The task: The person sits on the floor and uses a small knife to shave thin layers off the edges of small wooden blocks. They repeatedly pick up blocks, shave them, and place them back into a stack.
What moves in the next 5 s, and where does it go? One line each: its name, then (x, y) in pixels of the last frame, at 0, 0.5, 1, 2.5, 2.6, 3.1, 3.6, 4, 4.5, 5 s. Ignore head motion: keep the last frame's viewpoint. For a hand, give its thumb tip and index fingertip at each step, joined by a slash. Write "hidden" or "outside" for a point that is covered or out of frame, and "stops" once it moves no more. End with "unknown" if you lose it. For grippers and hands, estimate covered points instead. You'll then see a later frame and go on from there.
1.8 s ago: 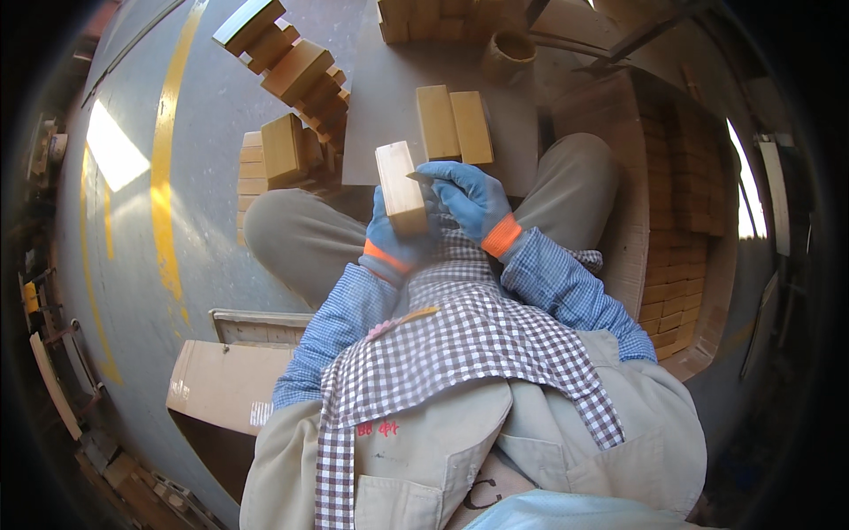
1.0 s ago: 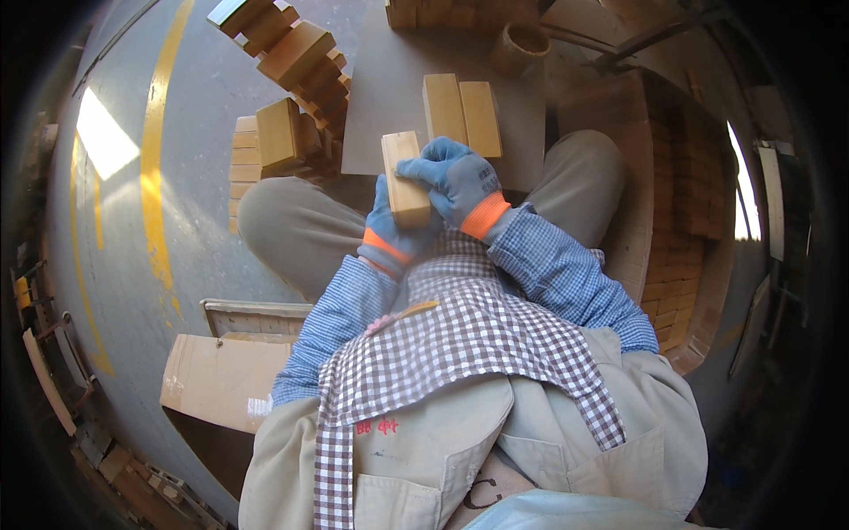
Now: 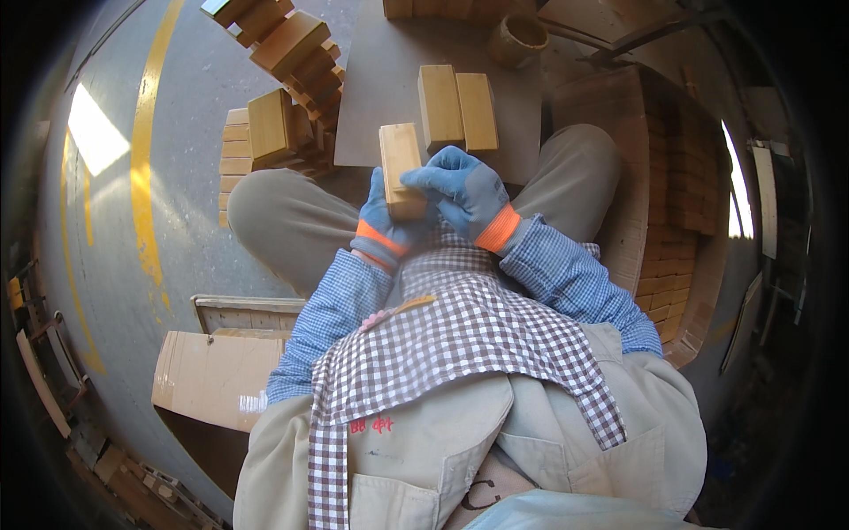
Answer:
wooden block: (402, 170) (402, 171) (402, 171) (397, 188) (402, 186) (397, 181) (398, 177) (400, 188) (396, 178) (387, 163)
small knife: (405, 187) (399, 167) (401, 201) (445, 146) (449, 143) (445, 146) stops
left hand: (376, 167)/(410, 165) (379, 167)/(412, 165) (371, 170)/(418, 165) (362, 171)/(411, 165) (364, 173)/(406, 160) (363, 173)/(402, 158) (361, 169)/(408, 156) (419, 206)/(394, 159) (427, 207)/(403, 153) (420, 197)/(373, 138)
right hand: (426, 195)/(409, 181) (424, 172)/(402, 164) (418, 205)/(404, 195) (449, 155)/(435, 157) (452, 155)/(437, 157) (451, 153)/(434, 159) (451, 156)/(435, 161) stops

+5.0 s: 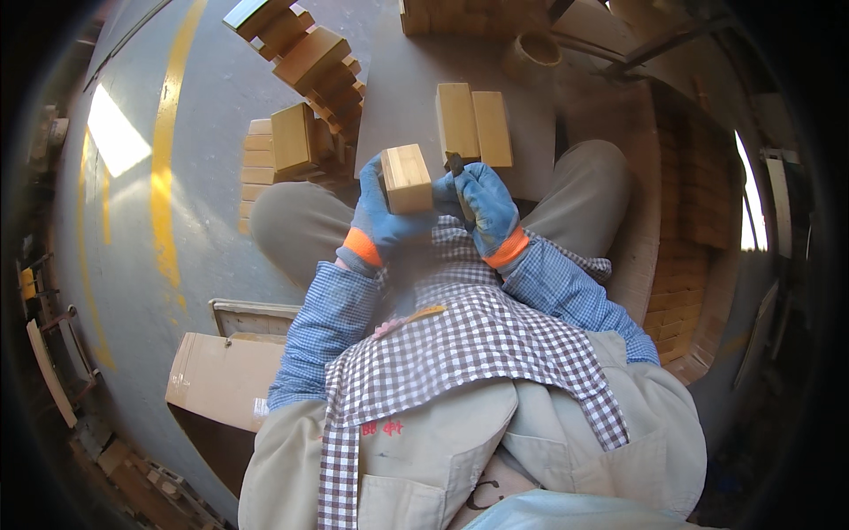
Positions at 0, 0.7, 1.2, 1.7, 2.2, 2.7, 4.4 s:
wooden block: (406, 179) (292, 121) (281, 127) stops
wooden block: (456, 122) (456, 122) (456, 122) (437, 116) (433, 186) (433, 183) (438, 189)
small knife: (456, 166) (465, 163) (511, 146) (526, 159) (460, 169) (467, 166) (479, 162)
left hand: (437, 213)/(392, 154) (285, 147)/(273, 100) (354, 136)/(323, 79) (453, 136)/(399, 116) (444, 200)/(459, 187) (417, 182)/(449, 180) (431, 199)/(442, 179)
right hand: (463, 176)/(449, 182) (473, 169)/(456, 177) (517, 157)/(499, 160) (529, 171)/(516, 173) (468, 180)/(459, 185) (471, 179)/(464, 184) (481, 173)/(472, 176)

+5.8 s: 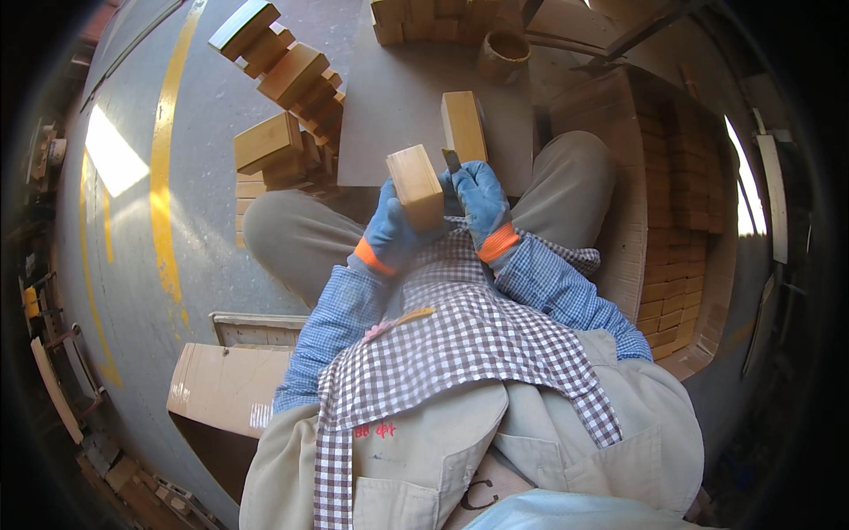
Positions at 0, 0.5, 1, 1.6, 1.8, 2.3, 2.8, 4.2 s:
small knife: (452, 163) (433, 157) (406, 158) (415, 138) (428, 139) (444, 129) (448, 144) (449, 153)
left hand: (406, 208)/(428, 180) (440, 207)/(421, 172) (444, 203)/(420, 170) (443, 206)/(416, 174) (444, 206)/(429, 168) (374, 179)/(399, 155) (372, 182)/(408, 164) (406, 198)/(412, 173)
right hand: (457, 176)/(449, 178) (450, 167)/(438, 160) (426, 169)/(412, 152) (431, 150)/(421, 133) (443, 147)/(436, 143) (441, 143)/(431, 142) (451, 163)/(437, 157) (453, 168)/(442, 166)

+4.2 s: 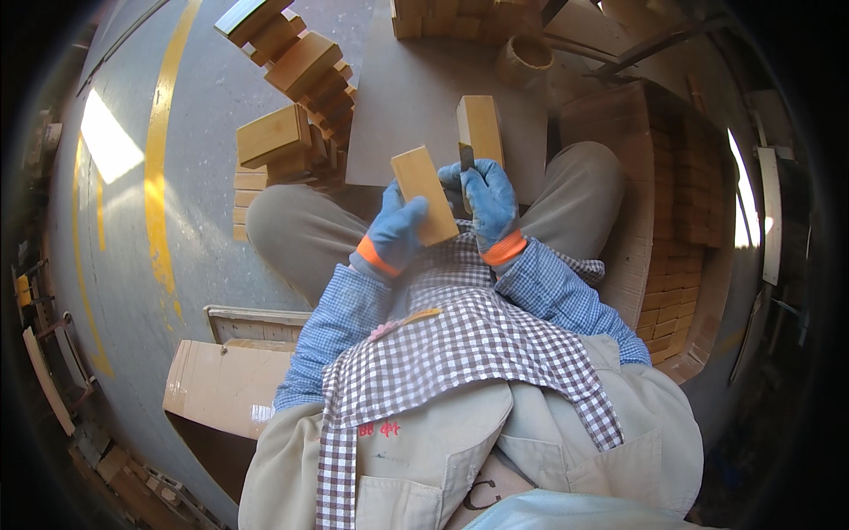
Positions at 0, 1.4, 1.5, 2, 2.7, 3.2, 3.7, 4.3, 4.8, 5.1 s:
wooden block: (424, 196) outside outside outside hidden hidden hidden hidden hidden hidden
wooden block: (480, 129) (480, 129) (480, 129) (485, 108) (438, 180) (448, 196) (450, 196) (448, 195) (448, 193) (457, 181)
small knife: (466, 158) (517, 145) (526, 148) (535, 155) (474, 156) (482, 158) (490, 162) (491, 161) (489, 160) (490, 152)
left hand: (421, 203)/(424, 175) outside outside (499, 109)/(436, 74) (422, 183)/(449, 171) (437, 191)/(467, 180) (427, 196)/(440, 172) (421, 190)/(448, 182) (424, 185)/(451, 181) (450, 205)/(457, 167)
right hand: (469, 174)/(457, 171) (517, 161)/(505, 157) (525, 162)/(514, 158) (534, 170)/(522, 166) (474, 167)/(461, 174) (481, 171)/(469, 172) (488, 176)/(477, 175) (490, 175)/(479, 175) (487, 175)/(478, 174) (488, 167)/(478, 166)

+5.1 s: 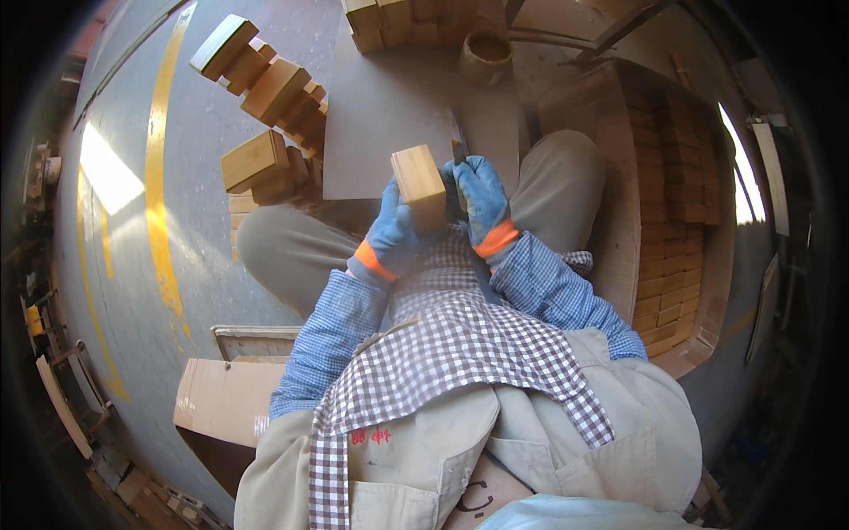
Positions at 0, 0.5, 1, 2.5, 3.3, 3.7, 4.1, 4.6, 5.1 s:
wooden block: (419, 187) (406, 162) (408, 164) (406, 161) (407, 160) (406, 159) (411, 161) stops
small knife: (459, 154) (438, 155) (425, 168) (439, 162) (410, 174) (404, 173) (407, 175) (412, 177) (416, 178)
left hand: (416, 211)/(427, 173) (432, 194)/(400, 158) (436, 198)/(401, 159) (432, 200)/(400, 155) (435, 193)/(402, 155) (433, 192)/(400, 154) (435, 195)/(403, 157) stops
right hand: (458, 169)/(448, 169) (452, 167)/(440, 150) (446, 181)/(428, 162) (455, 173)/(440, 157) (427, 190)/(418, 167) (423, 187)/(419, 168) (435, 180)/(427, 161) (435, 185)/(427, 166) (436, 182)/(426, 168)

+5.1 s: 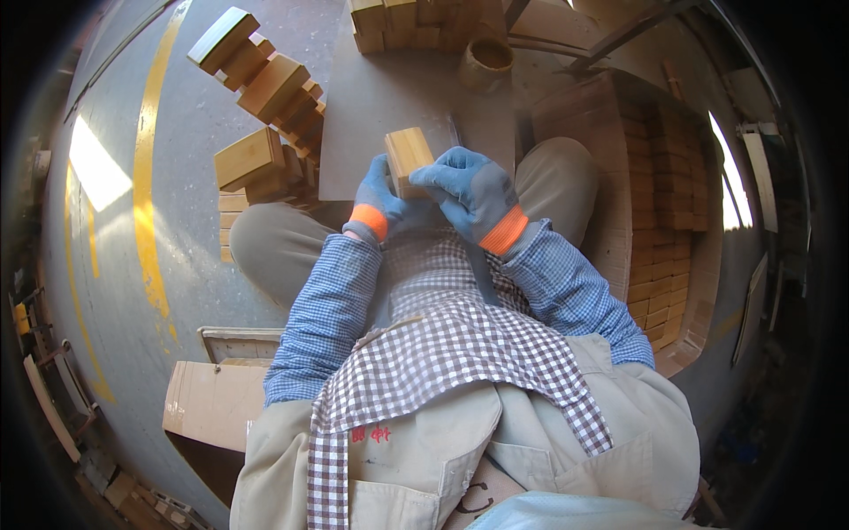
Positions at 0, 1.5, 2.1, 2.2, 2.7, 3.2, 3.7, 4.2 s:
wooden block: (410, 163) (400, 197) (405, 196) (405, 196) (407, 196) (410, 197) stops
small knife: (417, 182) (448, 155) (447, 168) (447, 167) (450, 166) (449, 166) (451, 167) (467, 168)
left hand: (432, 202)/(400, 158) (377, 181)/(378, 153) (377, 182)/(404, 175) (376, 185)/(405, 177) (377, 186)/(411, 181) (378, 186)/(418, 185) (390, 192)/(424, 192) (439, 240)/(405, 175)
right hand: (436, 186)/(427, 171) (437, 170)/(431, 172) (437, 181)/(427, 184) (438, 180)/(428, 184) (441, 180)/(430, 182) (443, 181)/(431, 185) (441, 181)/(430, 184) (458, 182)/(442, 188)

